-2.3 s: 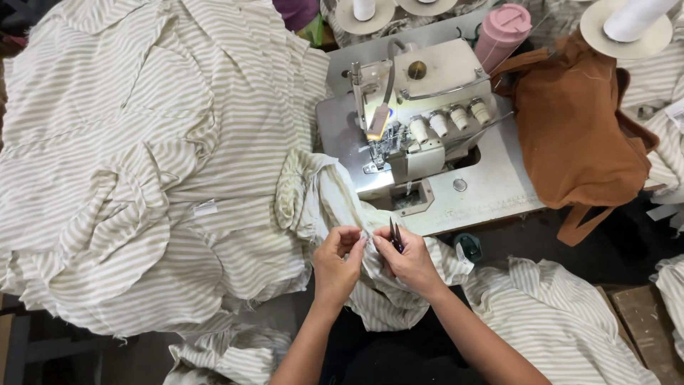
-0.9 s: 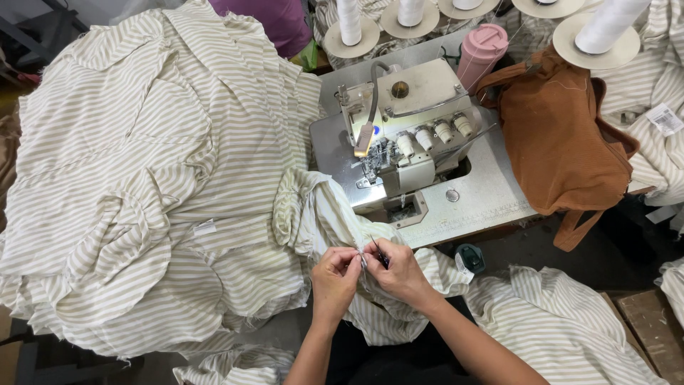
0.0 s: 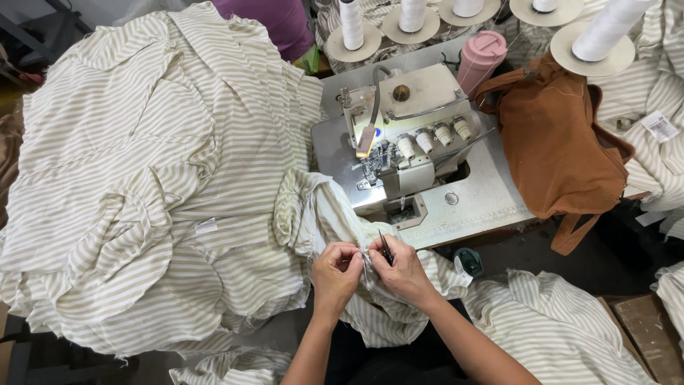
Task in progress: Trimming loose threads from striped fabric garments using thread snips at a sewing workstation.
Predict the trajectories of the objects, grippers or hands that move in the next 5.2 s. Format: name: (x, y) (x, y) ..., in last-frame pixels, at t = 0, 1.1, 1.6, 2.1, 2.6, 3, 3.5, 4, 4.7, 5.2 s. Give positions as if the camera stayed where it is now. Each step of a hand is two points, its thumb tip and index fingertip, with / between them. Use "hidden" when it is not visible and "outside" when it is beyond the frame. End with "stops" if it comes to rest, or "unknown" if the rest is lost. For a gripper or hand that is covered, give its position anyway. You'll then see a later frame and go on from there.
dark thread snips: (386, 250) (386, 250) (386, 252) (388, 250) (396, 234) (397, 236) (397, 242) (391, 245) (405, 232) (408, 228)
left hand: (358, 255)/(362, 257) (361, 252)/(362, 253) (362, 252)/(362, 252) (364, 249)/(363, 249) (368, 243)/(368, 245) (368, 243)/(369, 243) (367, 248)/(367, 246) (367, 246)/(367, 247) (374, 246)/(372, 246) (376, 239)/(374, 240)
right hand: (372, 252)/(371, 255) (372, 247)/(374, 248) (369, 248)/(369, 249) (370, 243)/(371, 252) (375, 233)/(375, 248) (377, 242)/(374, 242) (375, 247)/(372, 244) (379, 242)/(381, 247) (381, 239)/(384, 243) (379, 235)/(381, 234)

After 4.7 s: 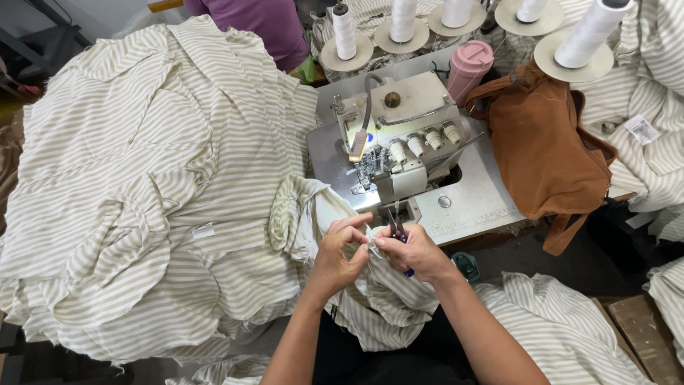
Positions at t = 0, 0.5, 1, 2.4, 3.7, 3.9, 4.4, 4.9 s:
dark thread snips: (398, 232) (400, 228) (401, 232) (398, 237) (386, 248) (387, 249) (390, 250) (381, 249)
left hand: (367, 246)/(365, 246) (369, 239)/(368, 241) (364, 236)/(363, 238) (364, 231)/(366, 230) (359, 234)/(362, 235) (355, 233)/(355, 235) (358, 238)/(357, 238) (356, 242)/(358, 244)
right hand: (375, 240)/(377, 244) (373, 236)/(374, 235) (376, 232)/(378, 234) (375, 234)/(383, 222) (373, 236)/(371, 233) (374, 239)/(370, 237) (369, 245)/(373, 240) (363, 241)/(362, 242)

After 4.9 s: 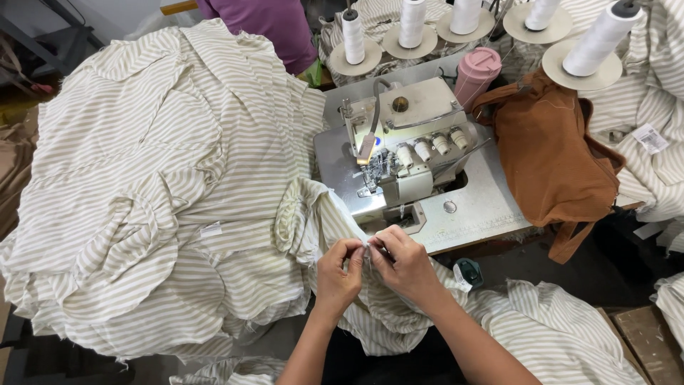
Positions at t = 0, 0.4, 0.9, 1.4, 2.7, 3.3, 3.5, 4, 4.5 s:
dark thread snips: (387, 253) (377, 252) (400, 248) (405, 237) (402, 231) (396, 223) stops
beige and white striped garment: (368, 275) (367, 275) (367, 275) (370, 276) (364, 266) (358, 248) (359, 245) stops
left hand: (362, 247)/(365, 248) (358, 247)/(360, 247) (358, 240)/(368, 239) (367, 249)/(375, 248) (361, 244)/(367, 248) (361, 228)/(366, 227) (357, 229)/(364, 230) (354, 232)/(358, 234) (349, 226)/(359, 221)
right hand: (369, 245)/(368, 246) (367, 246)/(370, 245) (374, 246)/(377, 243) (386, 248)/(381, 244) (378, 242)/(381, 248) (375, 230)/(375, 235) stops

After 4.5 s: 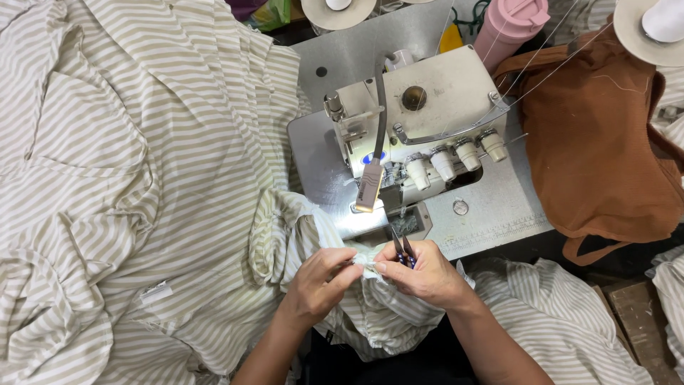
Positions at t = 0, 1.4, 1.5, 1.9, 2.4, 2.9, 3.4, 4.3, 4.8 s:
dark thread snips: (404, 251) (401, 254) (400, 253) (399, 259) (404, 276) (410, 295) (409, 304) (418, 301) (431, 321)
beige and white striped garment: (361, 289) (362, 288) (362, 287) (362, 292) (368, 314) (372, 325) (374, 331) stops
left hand: (345, 270)/(358, 267) (356, 274)/(361, 270) (357, 273)/(361, 270) (354, 273)/(361, 272) (366, 280)/(372, 281) (362, 280)/(366, 283) (371, 303)/(368, 297) (351, 297)/(356, 296) (358, 299)/(362, 297)
right hand: (376, 265)/(376, 270) (375, 268)/(373, 269) (375, 268)/(373, 269) (374, 270)/(371, 271) (380, 284)/(374, 283) (388, 292)/(388, 288) (396, 296)/(403, 301) (411, 297)/(416, 302) (422, 302)/(424, 307)

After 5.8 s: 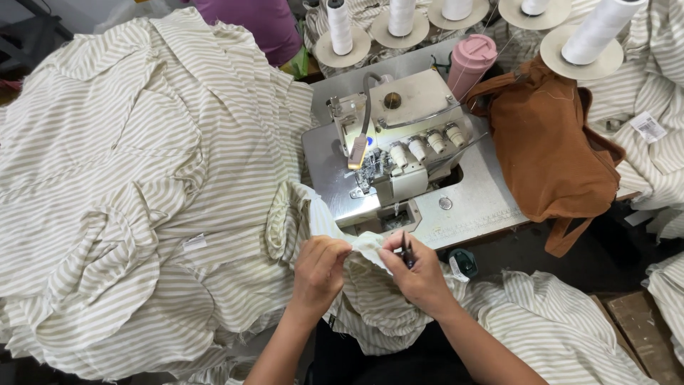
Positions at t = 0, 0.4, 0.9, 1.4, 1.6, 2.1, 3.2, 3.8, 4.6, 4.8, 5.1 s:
dark thread snips: (407, 252) (383, 267) (402, 290) (407, 289) (416, 267) (427, 248) (425, 244) (390, 259) (405, 253) (402, 252) (403, 244)
left hand: (344, 246)/(348, 250) (342, 246)/(348, 246) (329, 259)/(343, 257) (338, 257)/(345, 258) (340, 256)/(339, 255) (344, 257)/(348, 255) (359, 257)/(358, 233) (362, 255)/(369, 229) (372, 251)/(368, 241) (373, 249)/(369, 248) (374, 236)/(370, 237)
right hand: (381, 253)/(385, 259) (372, 269)/(378, 251) (390, 268)/(396, 268) (396, 267)/(400, 265) (399, 257)/(399, 254) (403, 253)/(409, 256) (401, 247)/(401, 245) (371, 256)/(372, 258) (381, 252)/(384, 255) (378, 250)/(381, 255) (378, 237)/(379, 241)

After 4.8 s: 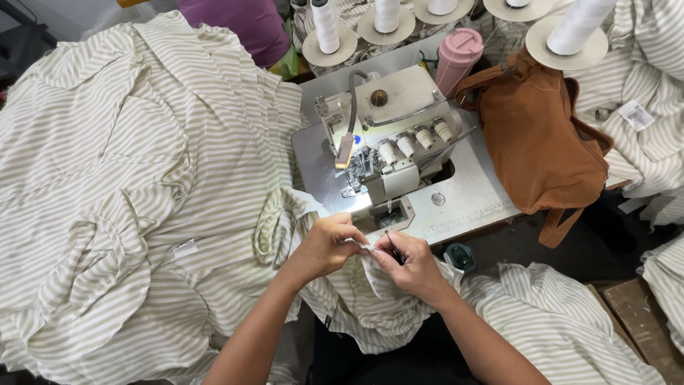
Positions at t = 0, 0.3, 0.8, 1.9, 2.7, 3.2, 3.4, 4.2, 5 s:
dark thread snips: (395, 251) (396, 243) (397, 224) (400, 225) (401, 252) (401, 252) (405, 245) (383, 248) hidden
beige and white striped garment: (357, 278) (359, 273) (355, 261) (354, 265) (360, 273) stops
left hand: (367, 249)/(362, 249) (367, 236)/(364, 237) (360, 227)/(359, 225) (357, 226)/(361, 221) (365, 237)/(361, 239) (362, 247)/(362, 225) (357, 239)/(363, 217) (367, 235)/(363, 234) (364, 226)/(364, 229)
right hand: (372, 250)/(375, 255) (371, 238)/(372, 242) (370, 229)/(372, 233) (374, 234)/(377, 237) (374, 247)/(376, 251) (375, 247)/(375, 252) (378, 246)/(378, 251) (371, 238)/(372, 230) (383, 252)/(369, 238)

